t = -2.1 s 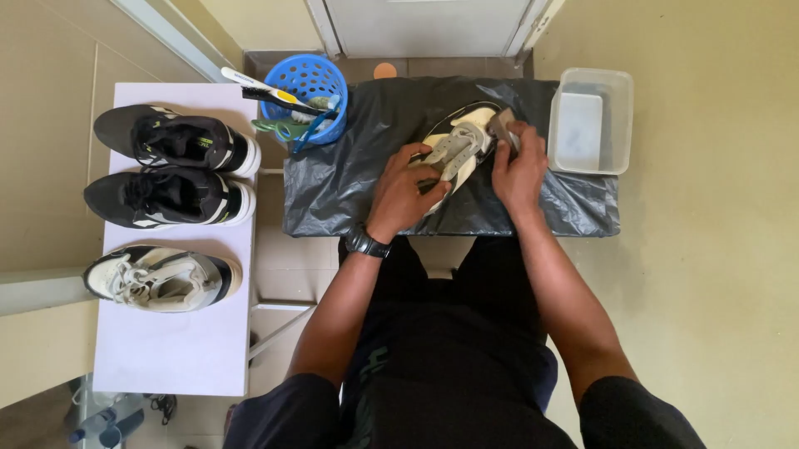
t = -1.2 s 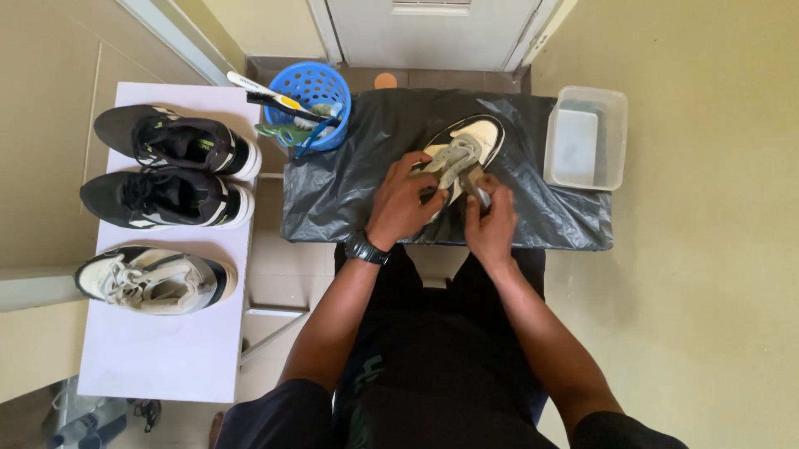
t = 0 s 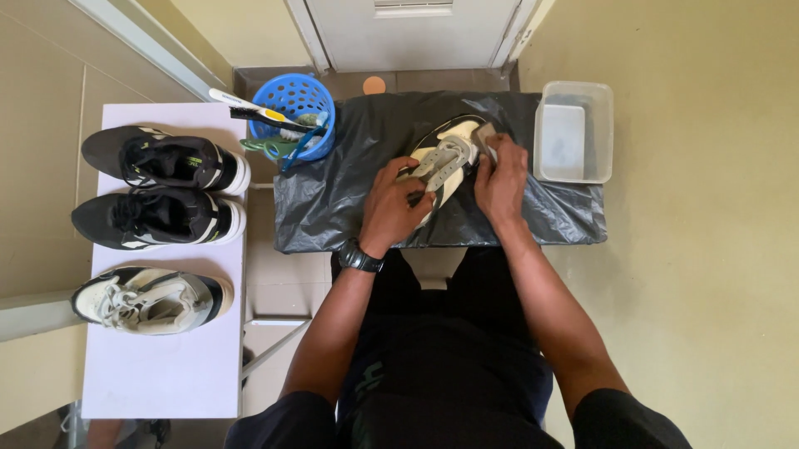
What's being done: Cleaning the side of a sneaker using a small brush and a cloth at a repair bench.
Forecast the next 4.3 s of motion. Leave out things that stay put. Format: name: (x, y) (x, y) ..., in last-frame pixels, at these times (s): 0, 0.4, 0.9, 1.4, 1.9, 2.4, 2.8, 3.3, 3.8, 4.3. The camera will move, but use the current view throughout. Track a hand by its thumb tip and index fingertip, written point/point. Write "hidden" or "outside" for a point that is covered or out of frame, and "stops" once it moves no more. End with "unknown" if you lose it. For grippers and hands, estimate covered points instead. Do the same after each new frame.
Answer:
small wooden scrub brush: (487, 141) (489, 156) (487, 107) (495, 119) (497, 143) (486, 102) (495, 125) (485, 165) (492, 100) (494, 149)
right hand: (486, 156)/(488, 142) (488, 167)/(495, 153) (495, 117)/(494, 102) (497, 134)/(501, 115) (497, 157)/(502, 141) (495, 111)/(493, 97) (494, 138)/(501, 122) (482, 179)/(492, 165) (498, 116)/(494, 101) (488, 160)/(499, 147)

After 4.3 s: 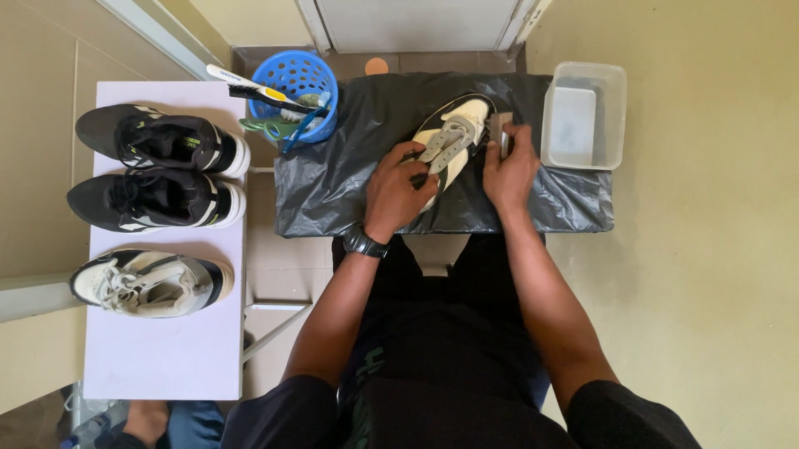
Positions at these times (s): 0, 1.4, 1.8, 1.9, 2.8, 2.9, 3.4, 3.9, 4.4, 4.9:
small wooden scrub brush: (501, 132) (493, 139) (486, 154) (491, 139) (495, 131) (489, 142) (496, 122) (503, 91) (495, 131) (499, 122)
right hand: (495, 144)/(506, 130) (488, 152)/(498, 137) (485, 165)/(494, 150) (488, 151)/(497, 136) (489, 146)/(499, 130) (484, 156)/(495, 139) (494, 136)/(503, 119) (506, 106)/(512, 87) (493, 145)/(501, 129) (497, 138)/(507, 120)

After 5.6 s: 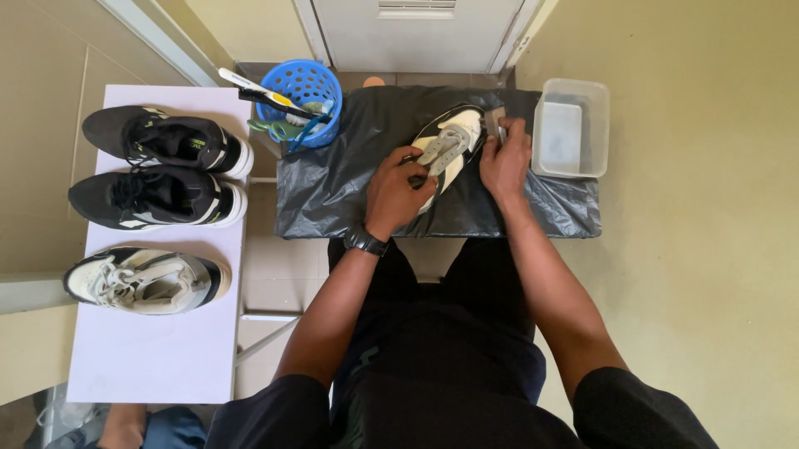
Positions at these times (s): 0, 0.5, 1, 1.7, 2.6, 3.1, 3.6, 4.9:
small wooden scrub brush: (496, 125) (478, 165) (494, 114) (481, 153) (493, 99) (476, 159) (461, 165) (450, 180)
right hand: (494, 139)/(502, 123) (477, 177)/(487, 164) (497, 128)/(502, 111) (480, 165)/(489, 151) (493, 113)/(499, 96) (474, 170)/(482, 157) (460, 178)/(467, 162) (451, 192)/(458, 178)

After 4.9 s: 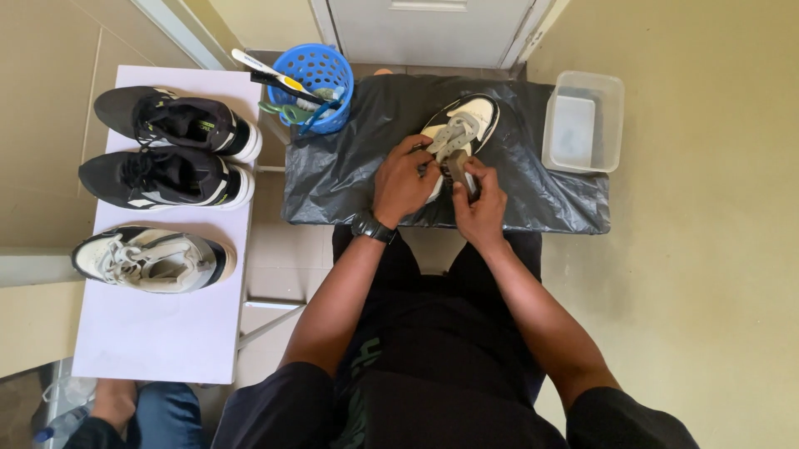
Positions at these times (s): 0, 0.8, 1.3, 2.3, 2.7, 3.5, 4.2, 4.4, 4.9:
small wooden scrub brush: (459, 171) (499, 113) (513, 143) (576, 113) stops
right hand: (459, 183)/(467, 169) (495, 126)/(503, 110) (508, 156)/(524, 133) (570, 113)/(579, 105) (570, 111)/(577, 107) (570, 122)/(578, 108) stops

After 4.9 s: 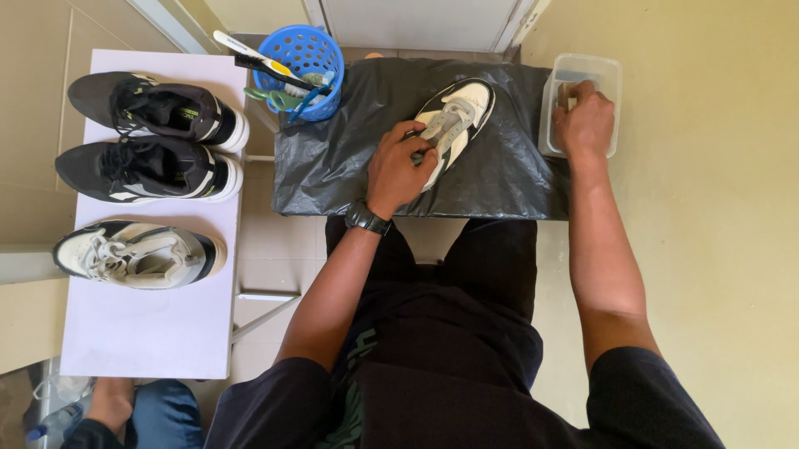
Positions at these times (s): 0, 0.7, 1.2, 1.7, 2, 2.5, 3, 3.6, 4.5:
small wooden scrub brush: (567, 100) (567, 99) (567, 99) (568, 98) (569, 97) (568, 97) (569, 96) (580, 83) (577, 85)
right hand: (562, 107)/(573, 93) (563, 106)/(574, 93) (565, 108)/(575, 95) (568, 103)/(575, 92) (569, 103)/(577, 89) (567, 105)/(575, 91) (568, 103)/(576, 90) (581, 93)/(591, 72) (575, 94)/(587, 74)

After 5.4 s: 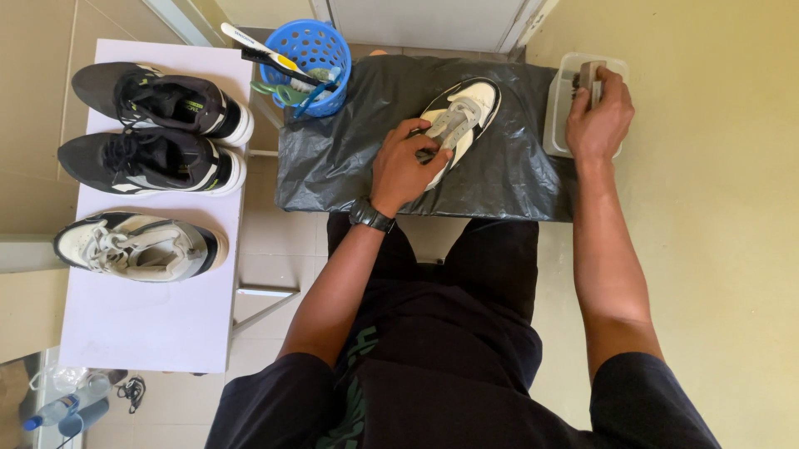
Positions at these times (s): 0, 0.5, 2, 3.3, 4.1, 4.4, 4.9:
left hand: (447, 154)/(437, 154) (447, 154)/(437, 153) (446, 154)/(436, 155) (443, 150)/(425, 124) (440, 150)/(426, 126) (439, 149)/(427, 128) (439, 189)/(405, 133)
right hand: (586, 92)/(598, 71) (588, 90)/(598, 71) (591, 92)/(602, 70) (589, 95)/(602, 70) (588, 93)/(601, 68) (586, 93)/(599, 70) (603, 85)/(621, 62)

